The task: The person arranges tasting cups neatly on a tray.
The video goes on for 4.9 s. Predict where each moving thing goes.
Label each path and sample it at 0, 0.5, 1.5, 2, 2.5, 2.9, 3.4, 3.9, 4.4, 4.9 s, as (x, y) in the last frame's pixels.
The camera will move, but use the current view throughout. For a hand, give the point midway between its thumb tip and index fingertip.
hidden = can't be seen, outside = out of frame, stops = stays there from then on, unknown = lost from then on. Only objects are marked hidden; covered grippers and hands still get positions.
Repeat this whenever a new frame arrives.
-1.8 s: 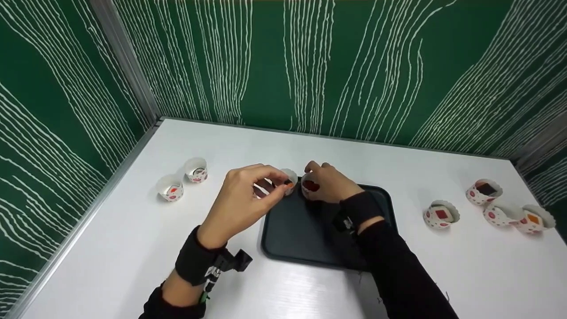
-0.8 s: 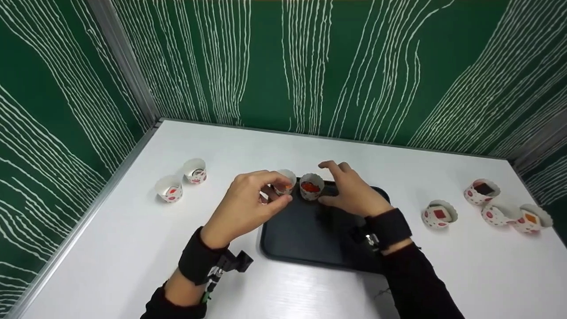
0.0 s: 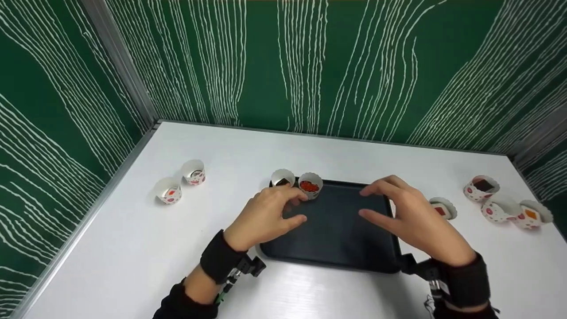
paper cup with round maki roll: (193, 172) (193, 172) (193, 172) (198, 171) (207, 176) (219, 180) (234, 186) (262, 195) (301, 210) (330, 219)
left hand: (318, 208) (298, 198) (217, 166) (212, 170) (222, 173) (234, 177) (249, 182) (277, 189) (315, 203) (343, 214)
right hand: (370, 202) (386, 217) (386, 228) (387, 227) (384, 227) (385, 227) (382, 225) (377, 222) (374, 218) (368, 220)

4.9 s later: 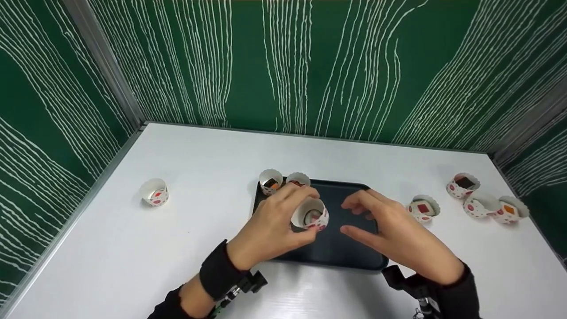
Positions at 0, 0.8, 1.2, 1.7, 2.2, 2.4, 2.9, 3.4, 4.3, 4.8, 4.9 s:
paper cup with round maki roll: (311, 214) (322, 222) (324, 220) (324, 216) (326, 215) (327, 215) (329, 213) (333, 212) (340, 217) stops
left hand: (328, 211) (342, 219) (339, 217) (332, 211) (331, 210) (331, 210) (330, 211) (330, 214) (335, 219) stops

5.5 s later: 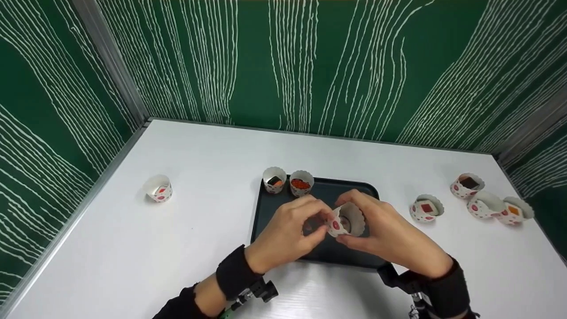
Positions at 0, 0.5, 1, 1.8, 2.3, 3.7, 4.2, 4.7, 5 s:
paper cup with round maki roll: (346, 221) (346, 219) (348, 214) (338, 193) (333, 189) stops
left hand: (341, 223) (335, 215) (325, 201) (326, 203) (326, 205) (329, 209) (331, 212) (309, 203) (275, 188)
right hand: (347, 221) (349, 219) (350, 212) (342, 191) (337, 187) (345, 184) (362, 191) (369, 198) (368, 200)

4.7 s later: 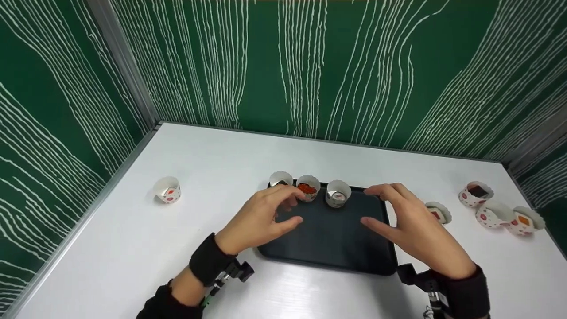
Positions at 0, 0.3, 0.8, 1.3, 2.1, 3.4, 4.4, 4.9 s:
paper cup with orange-dot sushi: (167, 190) (167, 190) (167, 190) (167, 190) (172, 188) (228, 187) (296, 204) (323, 211)
left hand: (315, 208) (281, 192) (216, 175) (190, 176) (187, 183) (243, 183) (313, 201) (341, 207)

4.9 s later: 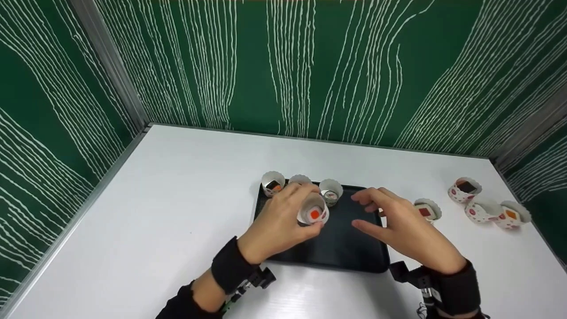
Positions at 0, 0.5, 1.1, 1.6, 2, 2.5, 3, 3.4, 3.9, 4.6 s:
paper cup with orange-dot sushi: (313, 210) (333, 212) (337, 212) (341, 210) (347, 210) (355, 213) (356, 217) (356, 214) (361, 206) (354, 197)
left hand: (332, 206) (352, 209) (348, 209) (343, 206) (344, 209) (352, 214) (355, 215) (343, 201) (330, 189) (325, 186)
right hand: (363, 210) (358, 212) (356, 214) (357, 214) (356, 211) (356, 210) (356, 217) (361, 213) (368, 203) (362, 196)

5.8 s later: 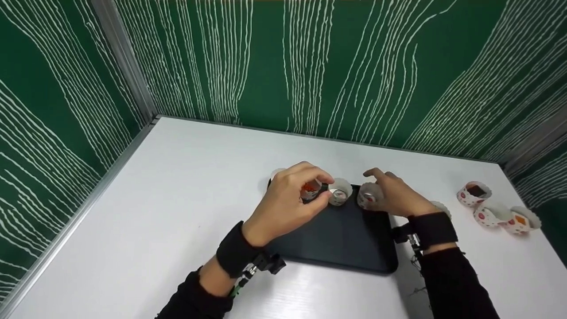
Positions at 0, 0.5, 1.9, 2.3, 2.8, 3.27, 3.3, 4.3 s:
paper cup with dark red square sushi: (439, 211) hidden (434, 215) (434, 214) (435, 211) (435, 201) (435, 200) (400, 204)
left hand: (343, 188) (341, 186) (341, 188) (341, 188) (341, 188) (343, 188) (343, 188) (354, 203)
right hand: (374, 189) (390, 187) (440, 208) (438, 209) (438, 206) (438, 198) (438, 197) (403, 199)

